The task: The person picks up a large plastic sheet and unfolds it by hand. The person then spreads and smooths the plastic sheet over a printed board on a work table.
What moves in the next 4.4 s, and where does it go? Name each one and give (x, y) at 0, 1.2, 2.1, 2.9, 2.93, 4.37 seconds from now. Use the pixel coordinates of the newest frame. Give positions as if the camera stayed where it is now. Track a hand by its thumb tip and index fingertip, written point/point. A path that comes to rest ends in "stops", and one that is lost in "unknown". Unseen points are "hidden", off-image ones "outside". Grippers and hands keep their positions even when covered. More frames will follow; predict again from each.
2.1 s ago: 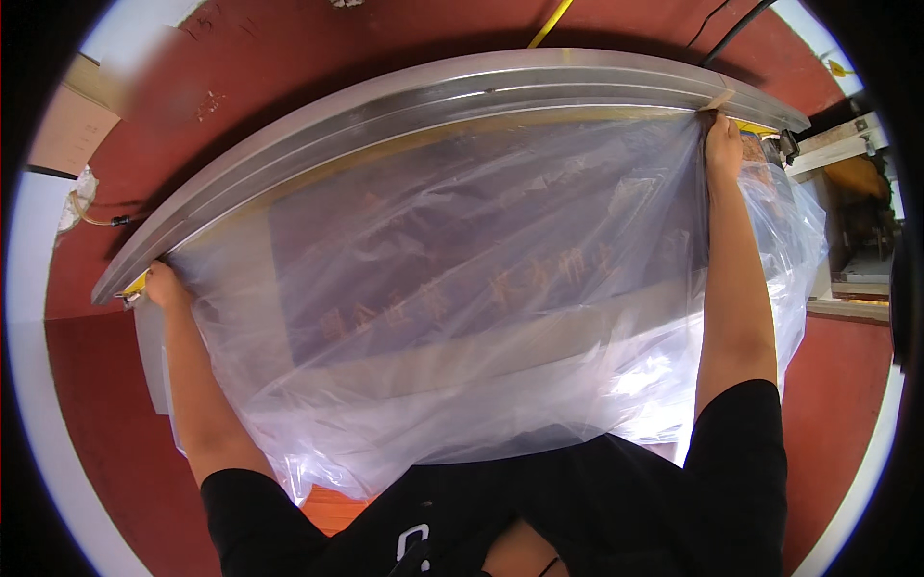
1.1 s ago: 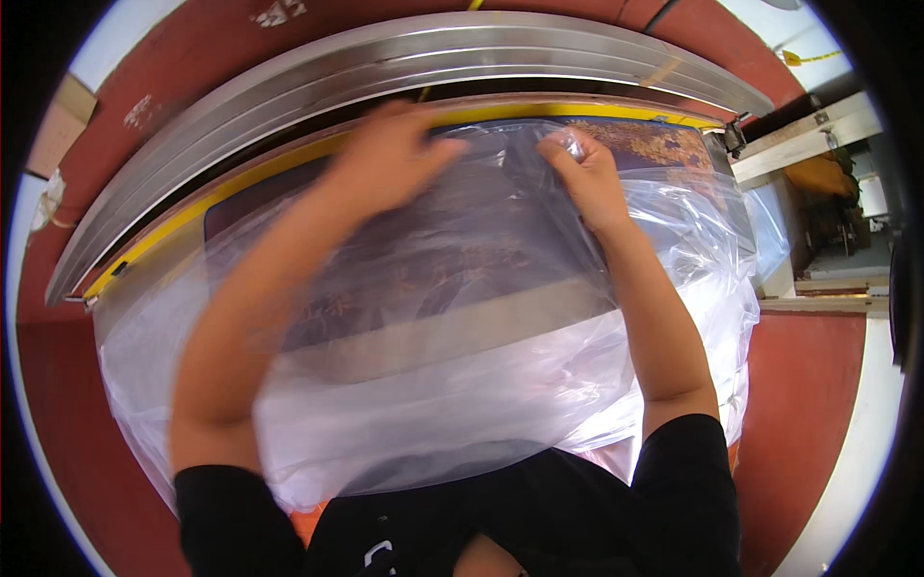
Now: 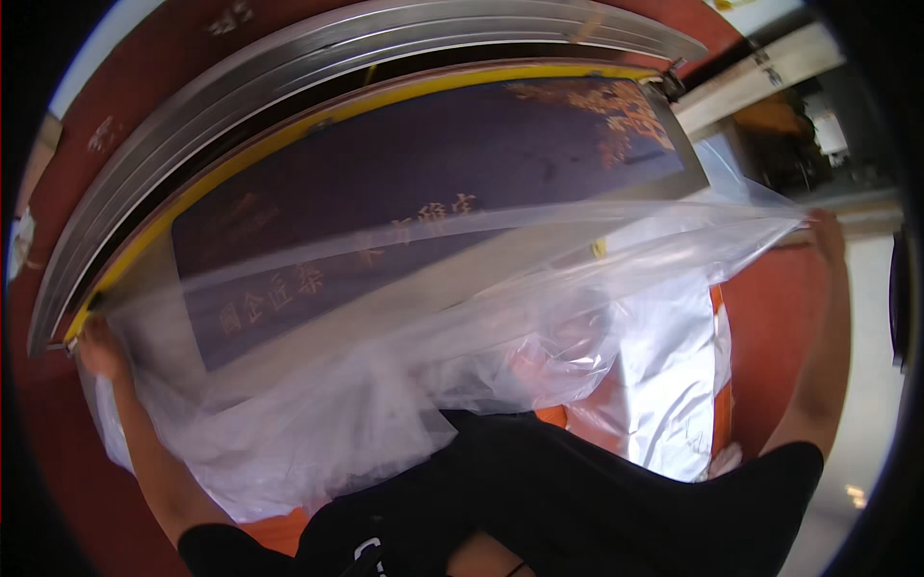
large translucent plastic sheet: (411, 332) (345, 366) (379, 381) (401, 360) (406, 364) (429, 315)
left hand: (92, 329)/(86, 327) (90, 370)/(88, 373) (91, 364)/(88, 364) (91, 358)/(86, 358) (90, 359)/(86, 359) (96, 376)/(95, 379)
right hand: (790, 202)/(785, 186) (458, 438)/(427, 425) (548, 315)/(540, 318) (707, 289)/(703, 287) (729, 279)/(721, 284) (657, 186)/(663, 153)

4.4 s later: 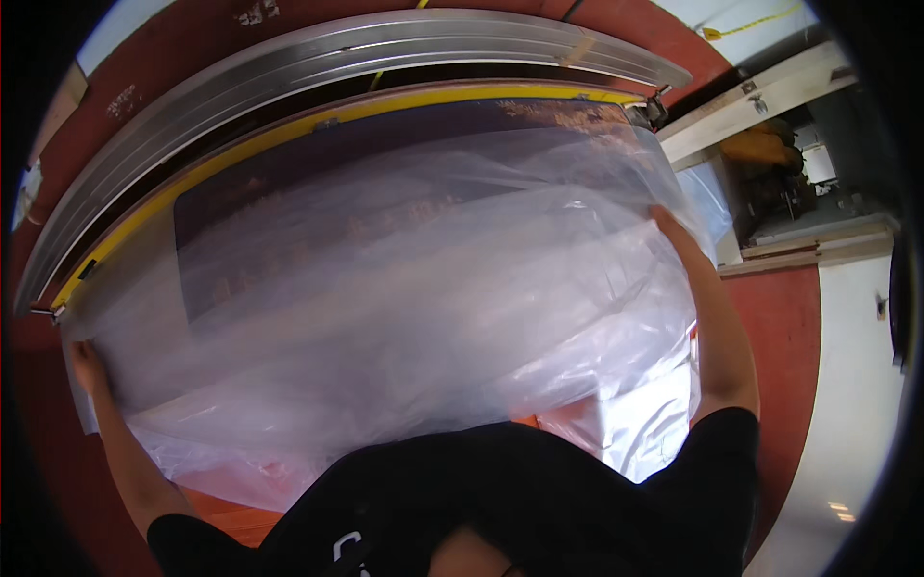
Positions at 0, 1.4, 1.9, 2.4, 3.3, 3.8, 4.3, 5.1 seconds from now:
large translucent plastic sheet: (404, 310) (350, 268) (335, 262) (321, 274) (420, 293) (387, 331) (367, 271) (320, 350)
left hand: (78, 349)/(77, 352) (58, 310)/(60, 307) (72, 267)/(79, 285) (50, 284)/(53, 293) (488, 134)/(479, 137) (80, 448)/(80, 447) (80, 280)/(79, 280) (81, 333)/(78, 337)
right hand: (624, 203)/(630, 172) (577, 119)/(582, 125) (597, 108)/(612, 106) (575, 89)/(570, 93) (499, 142)/(503, 146) (407, 255)/(427, 240) (731, 163)/(732, 148) (417, 408)/(388, 376)

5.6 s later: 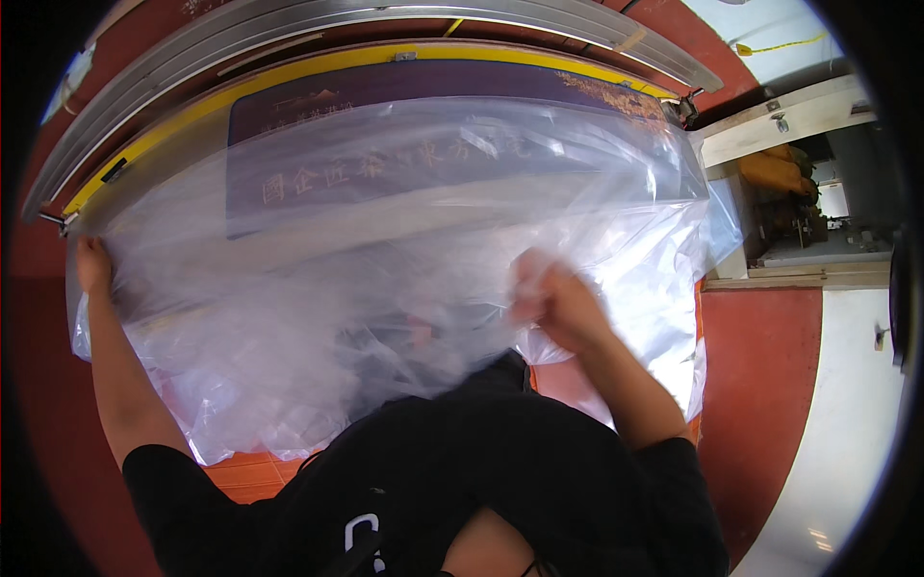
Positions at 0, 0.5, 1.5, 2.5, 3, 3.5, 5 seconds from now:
large translucent plastic sheet: (397, 267) (391, 251) (417, 241) (383, 200) (387, 197) (395, 263) (353, 245)
left hand: (92, 238)/(89, 243) (85, 255)/(83, 259) (45, 313)/(51, 308) (88, 199)/(93, 214) (88, 197)/(91, 204) (60, 319)/(56, 312) (98, 243)/(78, 230)
right hand: (573, 257)/(548, 253) (604, 186)/(614, 167) (581, 108)/(589, 109) (611, 77)/(612, 86) (618, 76)/(613, 83) (431, 194)/(433, 132) (652, 163)/(660, 145)

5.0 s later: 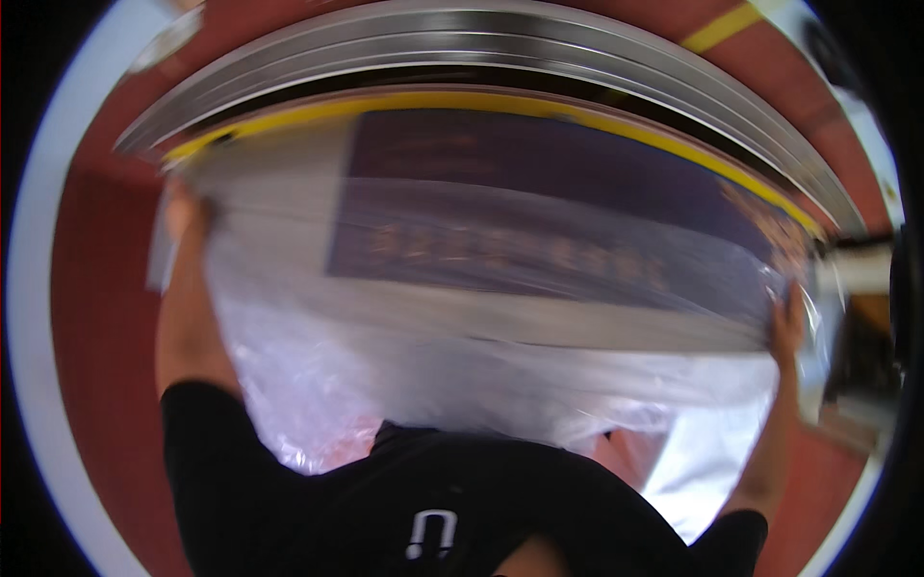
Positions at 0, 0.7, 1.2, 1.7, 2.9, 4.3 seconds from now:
large translucent plastic sheet: (462, 317) (359, 318) (425, 323) (478, 337) (502, 303) (501, 271)
left hand: (198, 196)/(178, 177) (195, 175)/(205, 177) (195, 167)/(200, 171) (194, 176)/(190, 177) (164, 200)/(177, 196) (208, 135)/(222, 141)
right hand: (776, 299)/(790, 280) (309, 400)/(322, 374) (793, 344)/(775, 335) (748, 406)/(758, 390) (670, 236)/(687, 209) (761, 184)/(756, 191)

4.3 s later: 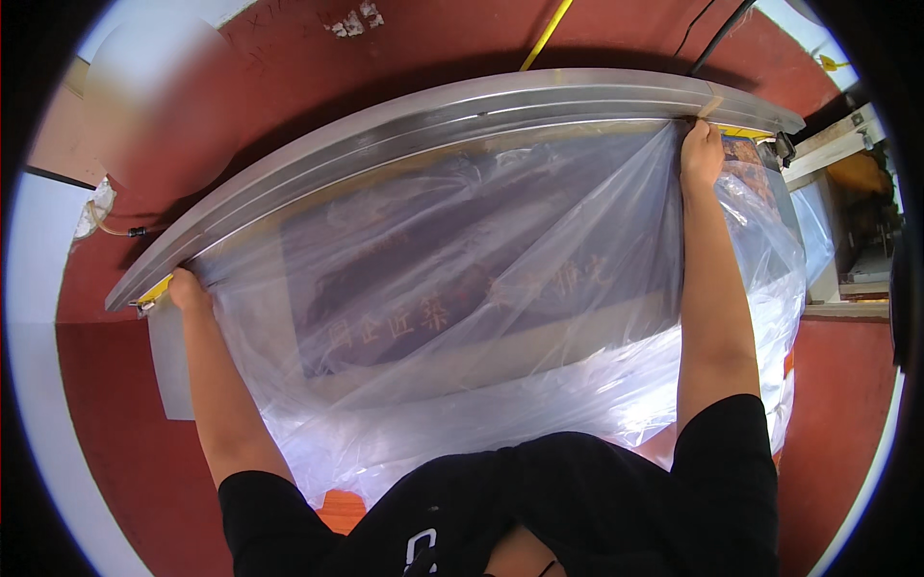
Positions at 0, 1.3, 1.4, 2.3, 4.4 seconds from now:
large translucent plastic sheet: (469, 310) (551, 344) (506, 337) (489, 378) (449, 366)
left hand: (171, 266)/(186, 266) (452, 296)/(444, 297) (277, 301)/(275, 304) (210, 266)/(201, 268) (159, 357)/(172, 356)
right hand: (701, 118)/(700, 125) (694, 208)/(701, 181) (642, 278)/(638, 228) (757, 350)/(745, 341) (627, 151)/(630, 166)

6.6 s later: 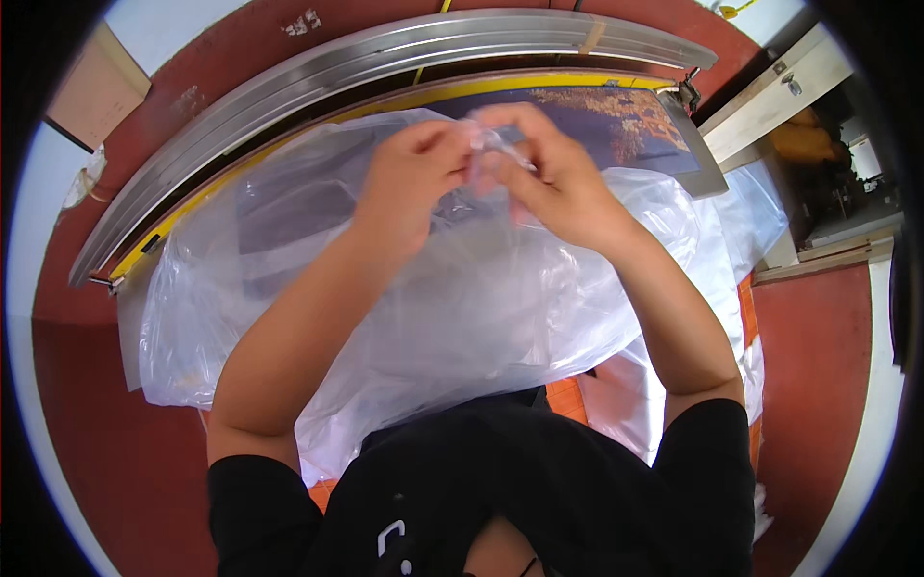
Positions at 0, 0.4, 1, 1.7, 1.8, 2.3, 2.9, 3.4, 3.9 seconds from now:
large translucent plastic sheet: (411, 288) (287, 394) (469, 271) (413, 261) (404, 278) (393, 321) (393, 328) (396, 296) (380, 291)
left hand: (470, 128)/(475, 139) (35, 400)/(36, 384) (247, 177)/(242, 175) (135, 332)/(132, 334) (133, 326)/(130, 330) (140, 301)/(137, 308) (145, 302)/(142, 311) (143, 305)/(143, 314) (130, 328)/(136, 332)
right hand: (504, 160)/(506, 141) (477, 355)/(466, 337) (885, 261)/(884, 246) (708, 183)/(705, 166) (715, 187)/(719, 171) (471, 385)/(472, 350) (741, 239)/(727, 225) (668, 195)/(682, 161) (501, 169)/(503, 130)

